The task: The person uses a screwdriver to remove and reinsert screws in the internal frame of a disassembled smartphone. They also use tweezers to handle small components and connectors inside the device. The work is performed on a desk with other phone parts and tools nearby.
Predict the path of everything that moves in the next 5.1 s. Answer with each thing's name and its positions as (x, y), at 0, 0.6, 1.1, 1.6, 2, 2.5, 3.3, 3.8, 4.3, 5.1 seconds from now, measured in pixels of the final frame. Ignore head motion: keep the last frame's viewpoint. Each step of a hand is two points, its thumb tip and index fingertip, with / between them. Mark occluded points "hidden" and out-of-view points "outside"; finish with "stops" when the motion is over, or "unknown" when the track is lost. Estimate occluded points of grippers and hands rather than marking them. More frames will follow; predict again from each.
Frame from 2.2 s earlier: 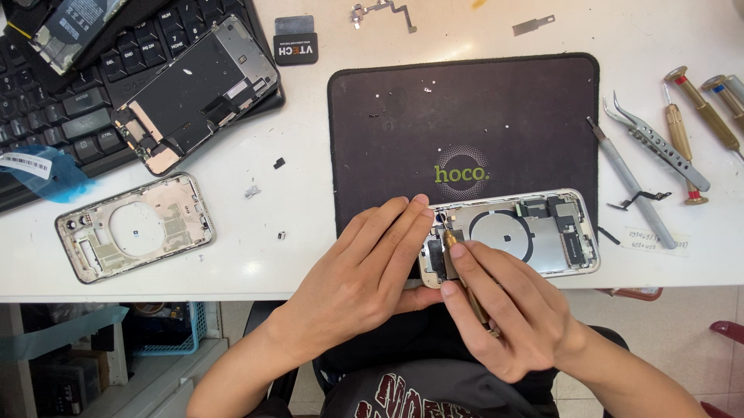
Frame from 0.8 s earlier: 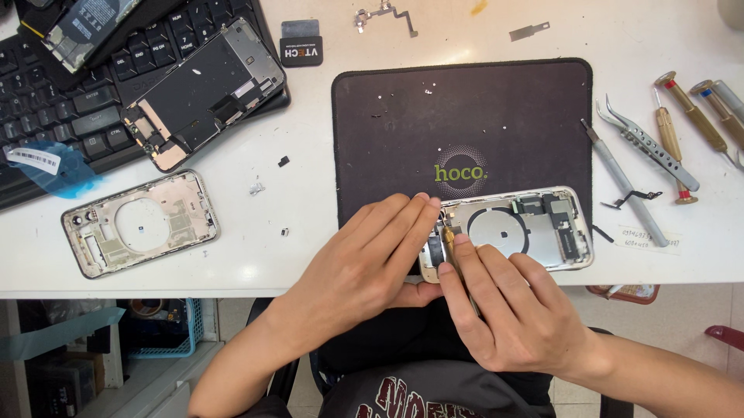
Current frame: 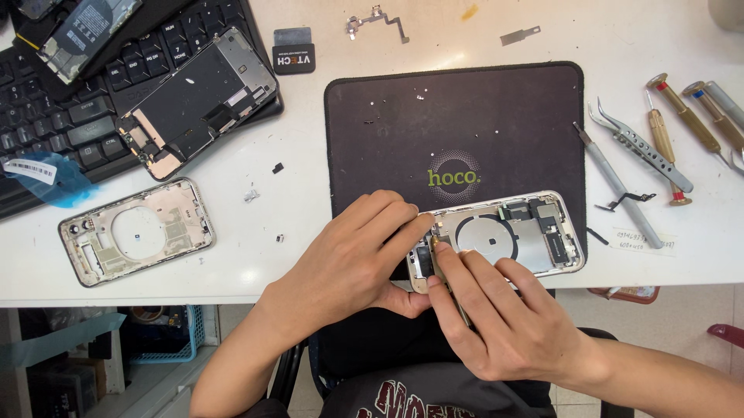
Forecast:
open white phone housing with charging coil: (496, 240) (495, 241) (493, 240) (492, 241) (491, 242) (485, 243) (486, 228) stops
brass screwdriver with black cap: (452, 290) (444, 294) (439, 278) (437, 264) (444, 279) (493, 297) (511, 251) (505, 249) (554, 238) (572, 241)
left hand: (429, 299)/(424, 221) (418, 296)/(423, 220) (418, 297)/(423, 221) (419, 298)/(424, 212) (423, 309)/(420, 194) (430, 306)/(424, 205) (427, 291)/(427, 237) (427, 288)/(416, 235) stops
right hand: (438, 294)/(442, 275) (439, 300)/(436, 274) (435, 297)/(438, 268) (438, 293)/(440, 269) (435, 291)/(438, 266) (505, 330)/(510, 306) (450, 251)/(451, 222) (444, 250)/(448, 223) (467, 240)/(453, 228) (480, 262)/(465, 242)

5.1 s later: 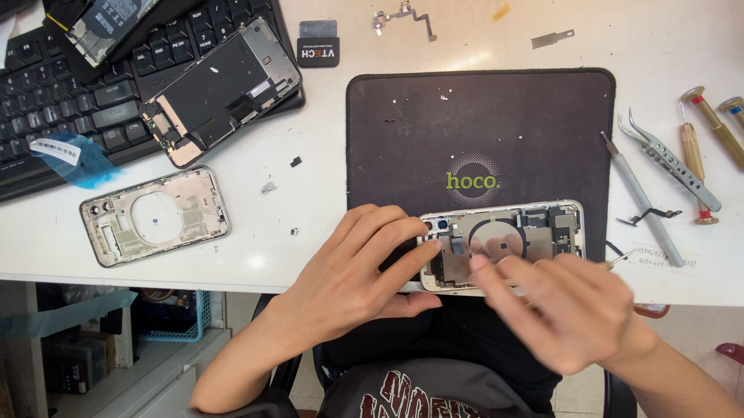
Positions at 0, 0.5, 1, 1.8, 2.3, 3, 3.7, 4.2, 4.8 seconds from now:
brass screwdriver with black cap: (599, 269) (644, 216) (611, 214) (661, 202) (651, 198) (652, 213) stops
small black flex cable: (649, 212) hidden hidden hidden hidden (669, 189) (561, 360) (524, 318) (473, 283)
left hand: (434, 310)/(433, 246) (256, 235)/(238, 212) (366, 208)/(362, 195) (382, 268)/(380, 239) (401, 299)/(404, 267) (438, 302)/(443, 271) (531, 382)/(573, 363) (495, 365)/(520, 333) (447, 322)/(465, 295)
right hand: (496, 278)/(482, 257) (627, 223)/(627, 184) (603, 223)/(613, 194) (660, 196)/(677, 172) (641, 234)/(645, 214) (701, 205)/(697, 197) (585, 394)/(586, 381) (550, 327)/(565, 311) (499, 292)/(496, 270)

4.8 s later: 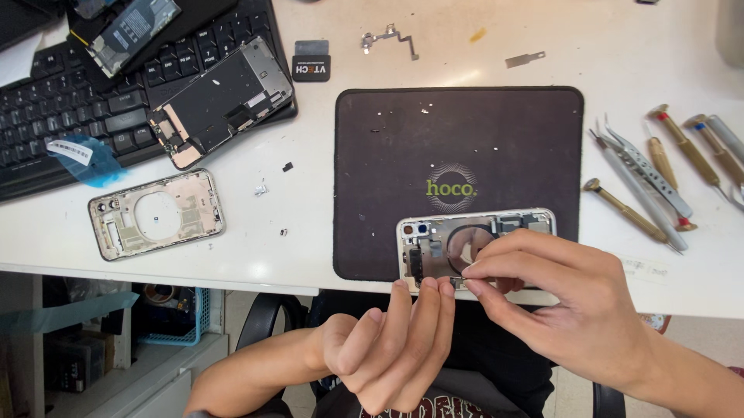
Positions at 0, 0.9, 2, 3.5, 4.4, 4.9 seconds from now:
open white phone housing with charging coil: (474, 251) (472, 262) (465, 261) (458, 264) (462, 270) (464, 271)
small black flex cable: (458, 280) (451, 235) (440, 237) (434, 244) stops
left hand: (428, 313)/(445, 287) (420, 283)/(409, 243) (411, 278)/(410, 240) (423, 315)/(425, 251) (407, 319)/(395, 268) (408, 321)/(399, 269)
right hand: (480, 288)/(477, 266) (484, 235)/(485, 220) (471, 244)/(473, 224) (448, 247)/(447, 229) stops

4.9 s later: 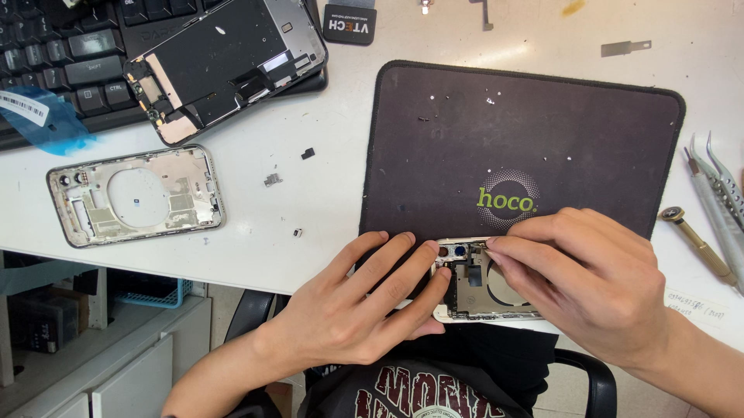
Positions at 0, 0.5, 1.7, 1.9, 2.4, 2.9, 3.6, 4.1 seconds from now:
left hand: (444, 333)/(440, 274) (444, 333)/(438, 271) (451, 329)/(445, 265) (450, 331)/(446, 271) (453, 335)/(462, 263) (465, 340)/(473, 252) (463, 333)/(463, 241) (463, 333)/(470, 247)
right hand: (493, 255)/(501, 242) (493, 254)/(501, 241) (501, 266)/(499, 240) (504, 263)/(500, 239) (502, 257)/(499, 237) (502, 263)/(497, 237) (507, 260)/(494, 236) (511, 258)/(497, 233)

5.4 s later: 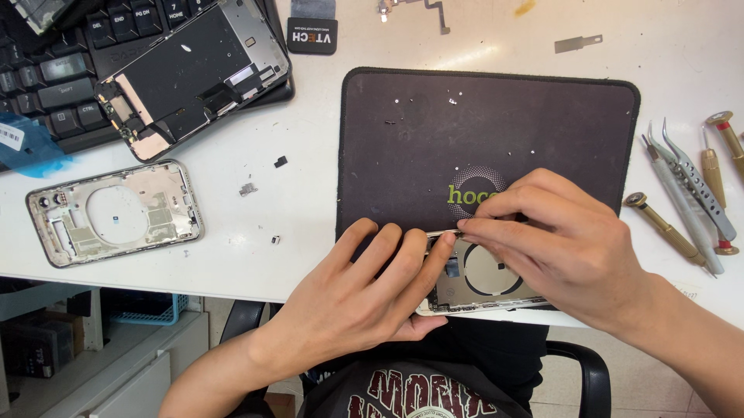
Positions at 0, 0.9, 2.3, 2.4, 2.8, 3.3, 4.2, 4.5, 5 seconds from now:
left hand: (445, 322)/(441, 235) (453, 320)/(438, 246) (440, 327)/(426, 257) stops
right hand: (473, 242)/(465, 224) (480, 251)/(466, 229) (474, 256)/(458, 238) (472, 255)/(456, 240) (470, 257)/(455, 238) (461, 266)/(456, 243) (470, 257)/(472, 237) (473, 258)/(469, 239) (477, 260)/(470, 235)

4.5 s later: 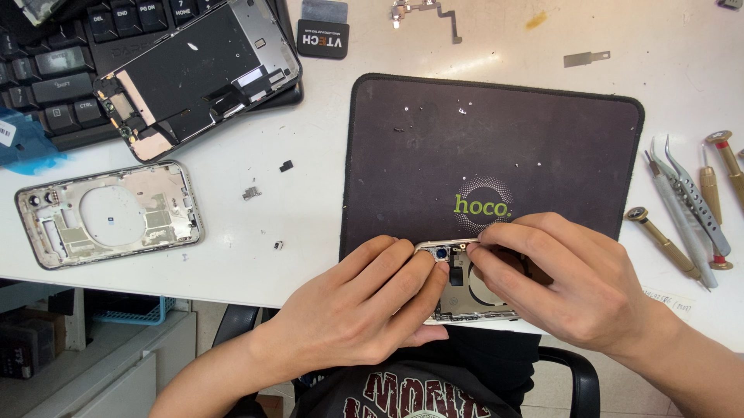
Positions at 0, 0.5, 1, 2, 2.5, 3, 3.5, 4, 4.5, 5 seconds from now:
left hand: (448, 338)/(436, 266) (448, 335)/(435, 264) (447, 343)/(435, 265) (457, 247)/(459, 246) (465, 249)/(455, 243) (449, 251)/(450, 249) (468, 248)/(454, 244) (448, 255)/(450, 243) (435, 268)/(441, 234) (427, 266)/(460, 234)
right hand: (480, 267)/(477, 248) (483, 269)/(478, 244) (475, 262)/(480, 247) (480, 253)/(492, 249) (480, 250)/(490, 243) (479, 262)/(490, 247) stops

